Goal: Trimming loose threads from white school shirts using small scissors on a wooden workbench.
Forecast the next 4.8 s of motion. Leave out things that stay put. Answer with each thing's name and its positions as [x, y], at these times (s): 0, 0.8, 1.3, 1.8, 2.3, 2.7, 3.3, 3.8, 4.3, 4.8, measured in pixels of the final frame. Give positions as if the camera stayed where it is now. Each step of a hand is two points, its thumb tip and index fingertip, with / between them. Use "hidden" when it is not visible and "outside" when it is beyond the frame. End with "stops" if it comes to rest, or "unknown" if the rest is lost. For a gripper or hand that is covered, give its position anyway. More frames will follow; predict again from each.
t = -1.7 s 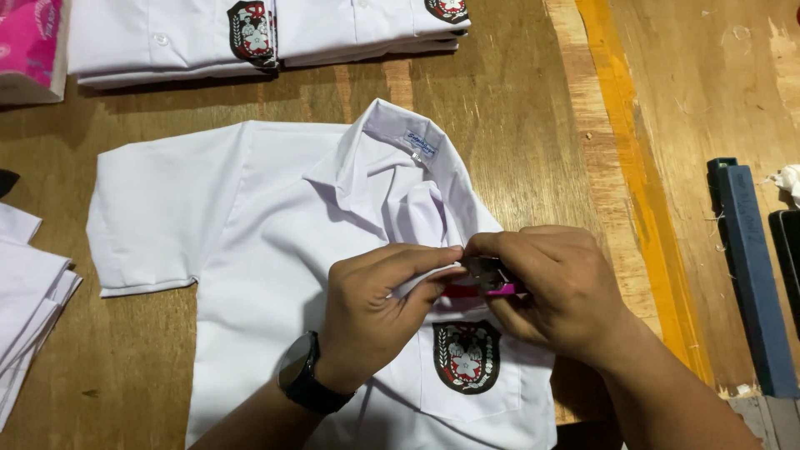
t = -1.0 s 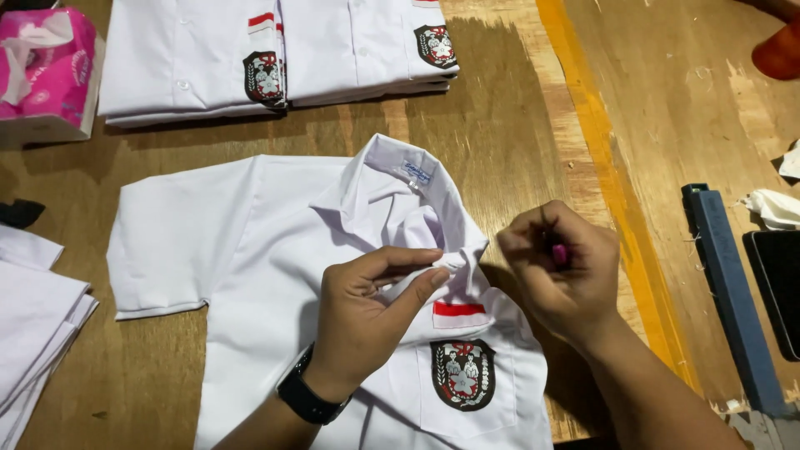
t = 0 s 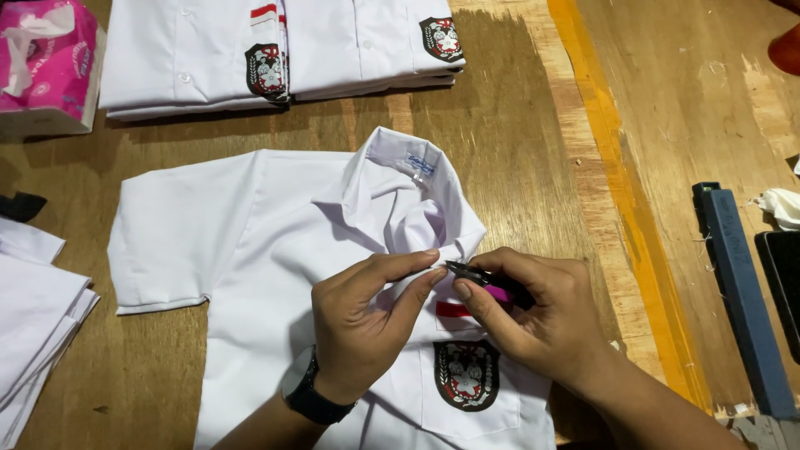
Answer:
white short-sleeved school shirt: [346, 297] [349, 298] [348, 299] [348, 299] [348, 299] [348, 298] [349, 305] [342, 316] [337, 308] [335, 282]
pink-handled thread snips: [490, 284] [488, 282] [483, 281] [483, 280] [485, 279] [530, 284] [560, 241] [486, 263] [426, 216] [466, 181]
left hand: [439, 274]/[434, 259] [440, 275]/[435, 257] [439, 275]/[436, 258] [441, 274]/[433, 258] [437, 271]/[431, 252] [443, 277]/[440, 260] [429, 270]/[418, 231] [430, 273]/[404, 207] [370, 222]/[378, 215] [372, 242]/[376, 231]
right hand: [460, 286]/[464, 277] [460, 285]/[466, 277] [455, 285]/[464, 272] [456, 281]/[465, 273] [455, 285]/[465, 271] [469, 279]/[472, 256] [543, 220]/[546, 250] [457, 254]/[446, 247] [380, 243]/[367, 171] [436, 180]/[409, 159]

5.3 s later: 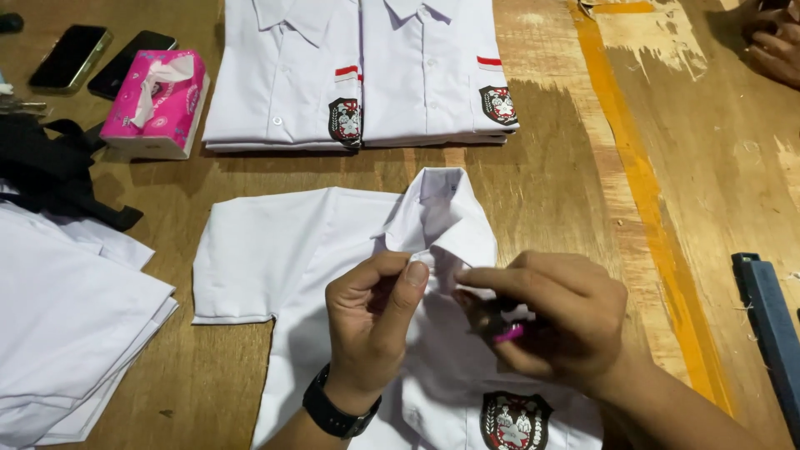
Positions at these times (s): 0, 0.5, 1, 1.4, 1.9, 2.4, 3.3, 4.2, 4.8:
pink-handled thread snips: [502, 323] [514, 274] [497, 263] [509, 264] [527, 240] [493, 231] [521, 273] [525, 282] [498, 271]
left hand: [420, 269]/[426, 290] [430, 274]/[436, 289] [450, 286]/[440, 242] [455, 280]/[452, 257] [453, 283]/[454, 269] [460, 293]/[463, 285] [444, 278]/[433, 243] [442, 287]/[442, 275] [455, 286]/[448, 270]
right hand: [484, 321]/[465, 275] [462, 278]/[467, 259] [465, 281]/[452, 234] [498, 275]/[474, 261] [484, 263]/[464, 260] [454, 265]/[457, 209] [459, 276]/[458, 259] [480, 282]/[460, 269] [488, 280]/[470, 270]

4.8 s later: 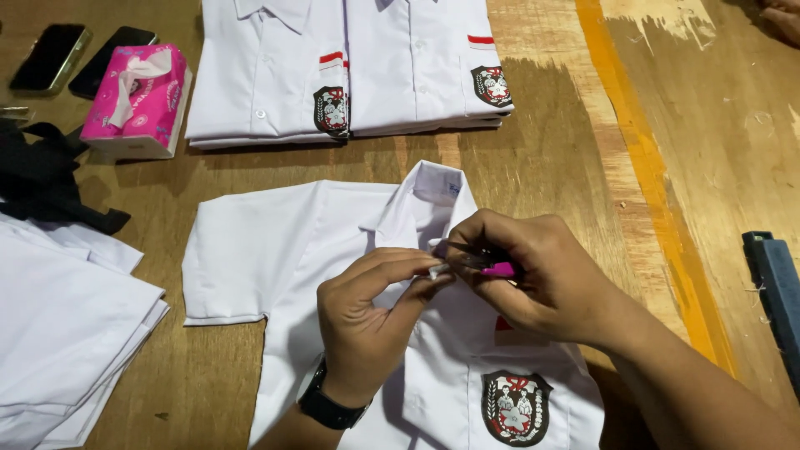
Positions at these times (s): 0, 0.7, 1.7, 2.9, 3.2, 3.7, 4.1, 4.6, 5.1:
pink-handled thread snips: [490, 262] [529, 235] [489, 258] [491, 261] [492, 260] [523, 241] [511, 269] [574, 175] [509, 274]
left hand: [444, 280]/[437, 264] [437, 269]/[429, 260] [437, 270]/[431, 262] [440, 271]/[434, 262] [438, 270]/[433, 262] [440, 275]/[439, 263] [443, 280]/[446, 269] [433, 271]/[436, 258] [436, 273]/[428, 245]
right hand: [480, 272]/[460, 262] [517, 242]/[486, 228] [474, 273]/[472, 260] [467, 273]/[469, 270] [468, 270]/[471, 270] [478, 284]/[488, 263] [486, 273]/[457, 262] [549, 178]/[570, 216] [470, 280]/[453, 248]

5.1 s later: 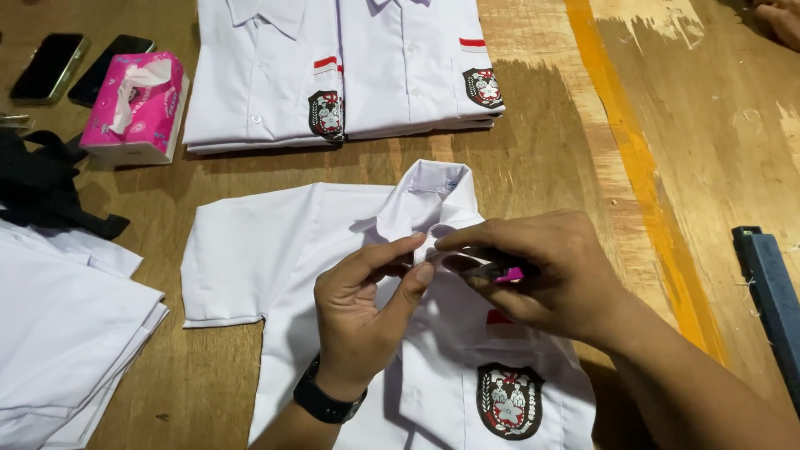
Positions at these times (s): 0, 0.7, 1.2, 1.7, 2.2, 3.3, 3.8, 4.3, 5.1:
pink-handled thread snips: [498, 269] [503, 239] [474, 260] [476, 257] [482, 256] [469, 259] [471, 260] [470, 260] [458, 258]
left hand: [428, 270]/[420, 242] [431, 267]/[429, 251] [415, 271]/[408, 256] [402, 265]/[390, 236] [430, 274]/[428, 246] [411, 257]/[414, 252] stops
right hand: [460, 275]/[443, 245] [461, 249]/[480, 237] [454, 272]/[466, 249] [451, 274]/[457, 237] [447, 278]/[432, 235] [448, 275]/[445, 261] [448, 275]/[446, 263] [450, 274]/[447, 260] [444, 266]/[443, 252]

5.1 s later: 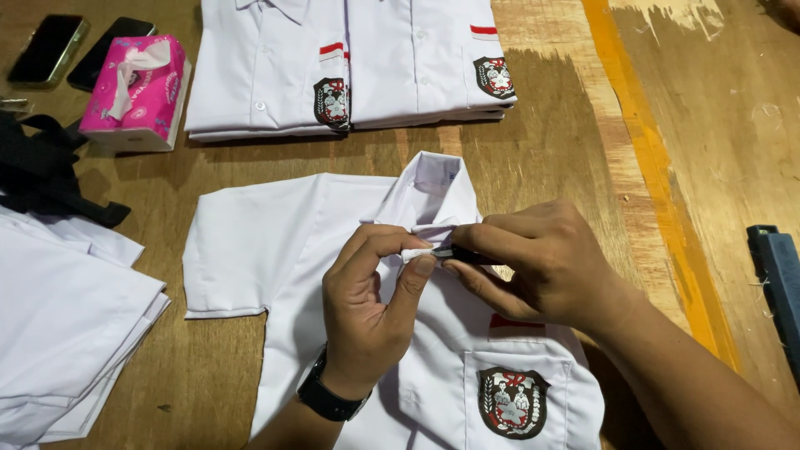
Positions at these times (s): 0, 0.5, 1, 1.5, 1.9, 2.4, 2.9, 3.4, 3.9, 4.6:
pink-handled thread snips: [469, 255] [464, 253] [487, 251] [482, 262] [566, 212] [480, 275] [521, 218] [544, 184] [531, 187] [525, 315]
left hand: [422, 255]/[424, 251] [420, 251]/[422, 248] [422, 252]/[424, 248] [435, 264]/[432, 242] [437, 263]/[431, 243] [436, 276]/[437, 251] [447, 272]/[391, 209] [469, 301]/[463, 282] [459, 305]/[451, 297] [460, 303]/[453, 294]
right hand: [453, 263]/[453, 248] [448, 259]/[449, 242] [458, 272]/[467, 242] [488, 267]/[460, 237] [505, 201]/[516, 186] [491, 279]/[463, 246] [479, 223]/[483, 202] [498, 180]/[517, 171] [486, 184]/[503, 175] [491, 325]/[466, 287]

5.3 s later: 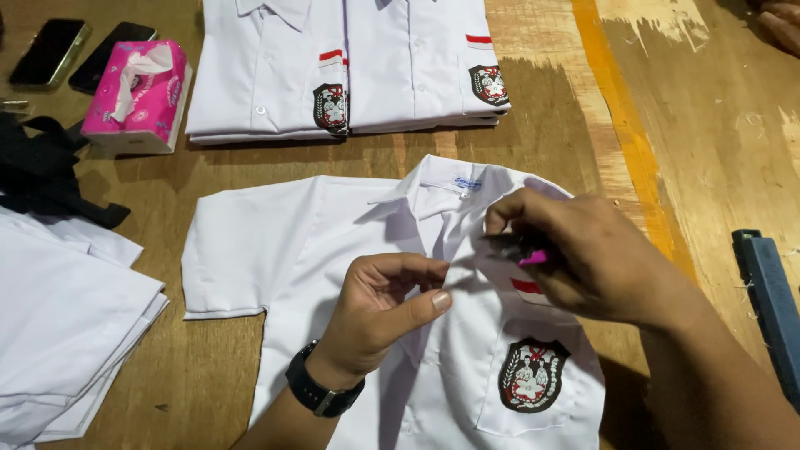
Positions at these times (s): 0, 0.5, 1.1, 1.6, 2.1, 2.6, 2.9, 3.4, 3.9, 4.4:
pink-handled thread snips: [522, 251] [641, 231] [557, 170] [544, 182] [552, 199] [544, 235] [572, 192] [565, 183] [519, 221] [536, 235]
left hand: [448, 300]/[449, 268] [445, 301]/[449, 271] [463, 299]/[468, 286] [462, 303]/[469, 291] [450, 287]/[468, 288] [392, 248]/[417, 232] [448, 346]/[443, 288] [456, 331]/[463, 289] [474, 307]/[462, 258] [416, 322]/[425, 271]
right hand: [523, 261]/[496, 235] [564, 223]/[566, 153] [543, 174]/[537, 160] [532, 186]/[526, 175] [502, 198]/[522, 157] [495, 265]/[499, 272] [518, 219]/[516, 214] [511, 206]/[516, 204] [470, 249]/[483, 244] [483, 265]/[497, 272]

